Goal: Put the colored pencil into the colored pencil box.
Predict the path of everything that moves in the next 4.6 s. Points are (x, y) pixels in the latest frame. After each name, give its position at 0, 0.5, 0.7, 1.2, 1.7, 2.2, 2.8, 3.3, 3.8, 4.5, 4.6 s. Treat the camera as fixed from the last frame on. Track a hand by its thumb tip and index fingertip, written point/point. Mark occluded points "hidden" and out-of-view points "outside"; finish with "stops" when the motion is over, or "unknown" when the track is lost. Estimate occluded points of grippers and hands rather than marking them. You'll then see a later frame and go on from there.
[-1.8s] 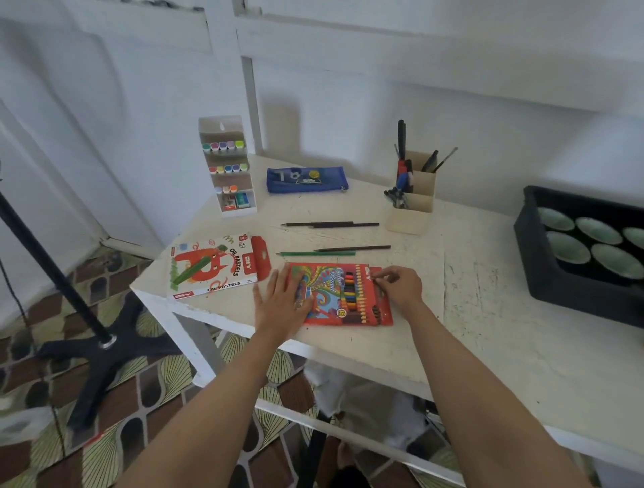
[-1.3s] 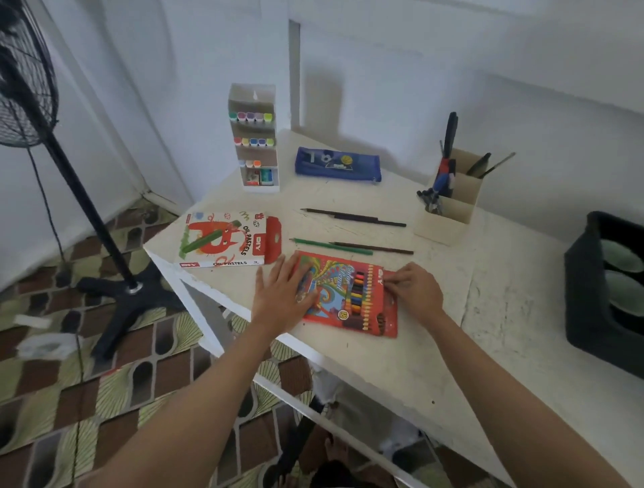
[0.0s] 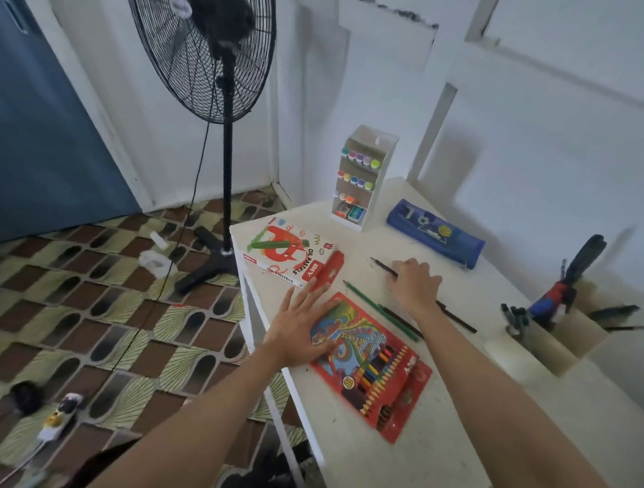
dark brown colored pencil: (390, 271) (398, 261) (428, 277) (470, 409) (483, 447) (447, 407) hidden hidden hidden hidden hidden
black colored pencil: (450, 315) (450, 315) (450, 315) (450, 315) (450, 315) (450, 315) (450, 315) (450, 315) (450, 315) (431, 305) (421, 291)
left hand: (340, 338)/(340, 295) (342, 338)/(340, 293) (342, 337)/(341, 292) (339, 335)/(349, 298) (349, 335)/(357, 300) (349, 331)/(355, 301) (348, 330)/(353, 301) (348, 329)/(352, 302) (341, 317)/(342, 297) stops
right hand: (393, 270)/(393, 268) (399, 263)/(399, 260) (435, 277)/(433, 272) (497, 429)/(541, 437) (508, 477)/outside (470, 436)/(471, 420) (415, 388)/(419, 392) (418, 390)/(417, 384) (421, 317)/(412, 311) (405, 288)/(404, 284) (410, 284)/(408, 278)

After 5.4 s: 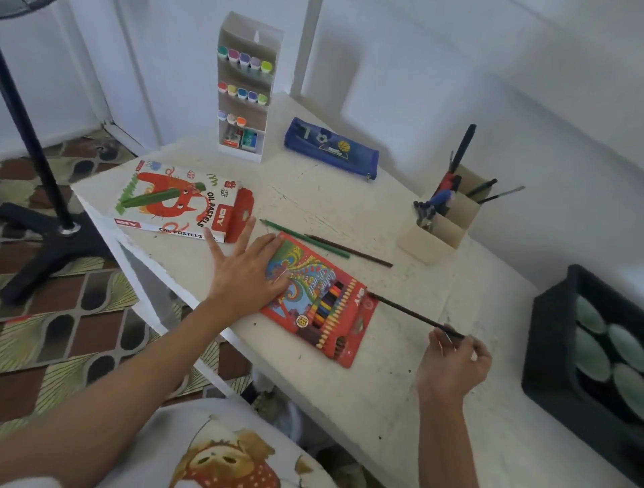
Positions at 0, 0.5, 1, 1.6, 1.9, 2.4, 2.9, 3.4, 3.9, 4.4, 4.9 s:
black colored pencil: (413, 314) (379, 299) hidden hidden hidden hidden hidden hidden hidden hidden hidden
reddish brown colored pencil: (350, 251) (350, 251) (350, 251) (348, 251) (335, 243) (378, 248) (427, 288) (412, 297) (400, 290) hidden hidden
left hand: (292, 269)/(280, 229) (291, 268)/(280, 230) (289, 266)/(278, 231) (280, 267)/(273, 234) (277, 269)/(268, 239) stops
right hand: (466, 338)/(473, 339) (388, 304)/(389, 302) (363, 292)/(367, 290) (372, 258)/(367, 254) (351, 244)/(346, 243) (377, 248)/(377, 233) (452, 283)/(437, 281) (434, 303)/(452, 307) (419, 297)/(435, 297) (371, 300)/(379, 279) (364, 256)/(355, 248)

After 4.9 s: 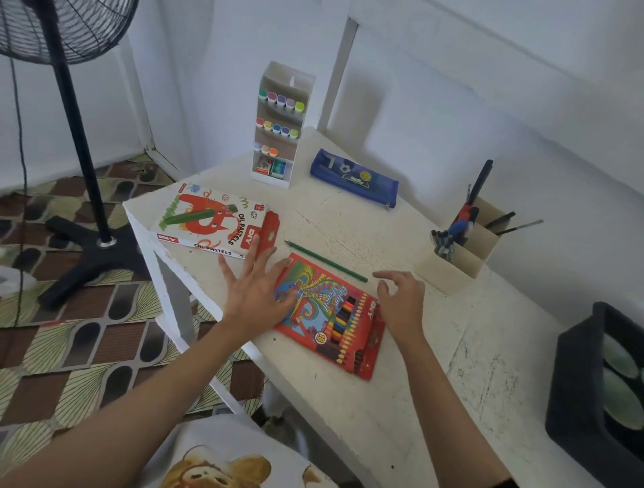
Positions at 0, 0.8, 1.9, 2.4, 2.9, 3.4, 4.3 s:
green colored pencil: (327, 262) (386, 266) (413, 334) (412, 337) (400, 324) hidden hidden
red colored pencil box: (326, 313) (326, 313) (326, 313) (326, 313) (326, 313) (326, 313) (399, 258)
left hand: (297, 288)/(287, 259) (297, 288)/(284, 260) (297, 290)/(286, 257) (296, 290)/(286, 259) (296, 290)/(286, 259) (305, 293)/(312, 270) (374, 259)/(376, 238)
right hand: (381, 279)/(372, 271) (385, 276)/(388, 267) (409, 330)/(416, 331) (407, 332)/(434, 338) (419, 333)/(428, 332) (362, 325)/(371, 310) (419, 283)/(428, 279)

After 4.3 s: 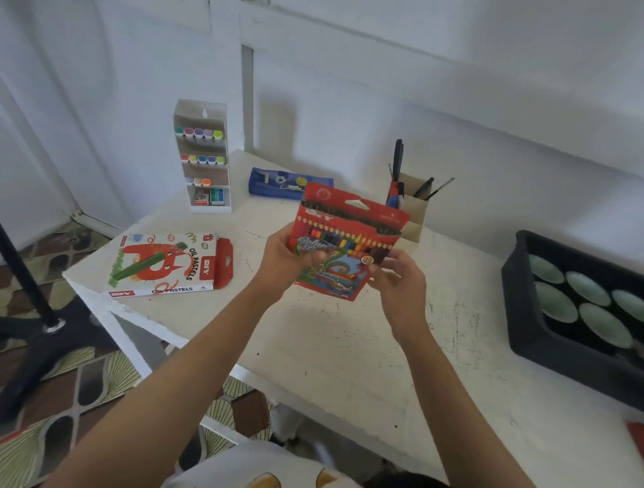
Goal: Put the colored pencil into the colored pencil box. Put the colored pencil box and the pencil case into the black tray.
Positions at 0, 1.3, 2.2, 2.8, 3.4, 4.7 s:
red colored pencil box: (343, 242) (294, 300) (280, 290) stops
left hand: (326, 251)/(322, 233) (296, 298)/(287, 264) (494, 353)/(508, 356) outside outside outside/(641, 340)
right hand: (370, 260)/(376, 254) (304, 303)/(310, 276) (624, 417)/(609, 397) outside outside outside

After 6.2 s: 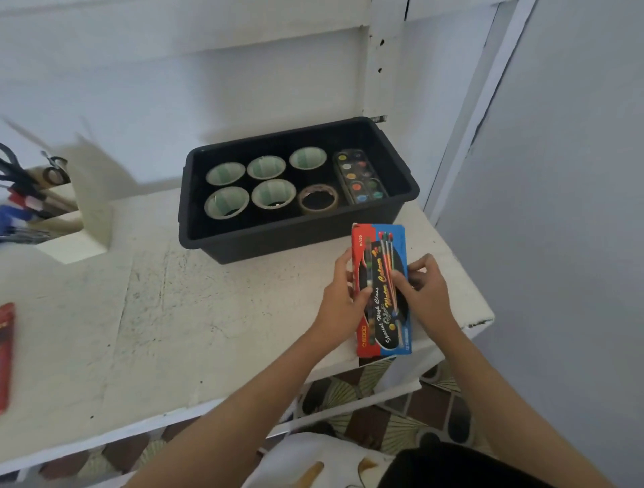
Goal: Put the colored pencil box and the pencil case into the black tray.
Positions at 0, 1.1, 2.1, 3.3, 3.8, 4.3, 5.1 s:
red and blue watercolor box: (380, 291) (364, 174) (356, 163) stops
oil pastels box: hidden hidden hidden outside outside outside (4, 188)
left hand: (369, 283)/(355, 246) (365, 175)/(346, 156) (276, 200)/(281, 181) outside outside outside outside
right hand: (391, 269)/(409, 274) (385, 151)/(385, 136) (366, 164)/(359, 166) outside outside outside (60, 175)/(82, 156)

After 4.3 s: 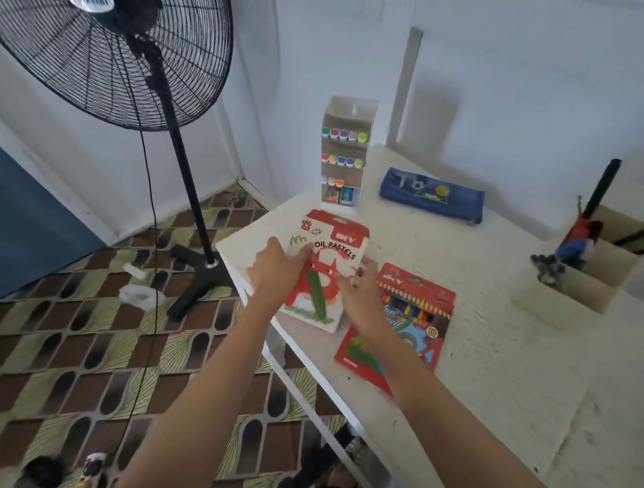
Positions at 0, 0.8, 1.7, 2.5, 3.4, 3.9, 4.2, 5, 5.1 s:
red colored pencil box: (402, 328) (402, 328) (402, 328) (402, 328) (402, 328) (402, 328) (402, 328) (405, 325) (420, 323)
oil pastels box: (322, 270) outside outside outside outside outside hidden hidden hidden
left hand: (310, 240)/(282, 254) outside outside outside outside (621, 411)/outside (394, 328)/(398, 319) (389, 317)/(380, 297) (402, 317)/(393, 295)
right hand: (334, 274)/(348, 259) outside outside outside outside outside (531, 425)/(515, 421) (424, 354)/(448, 349) (434, 354)/(459, 351)

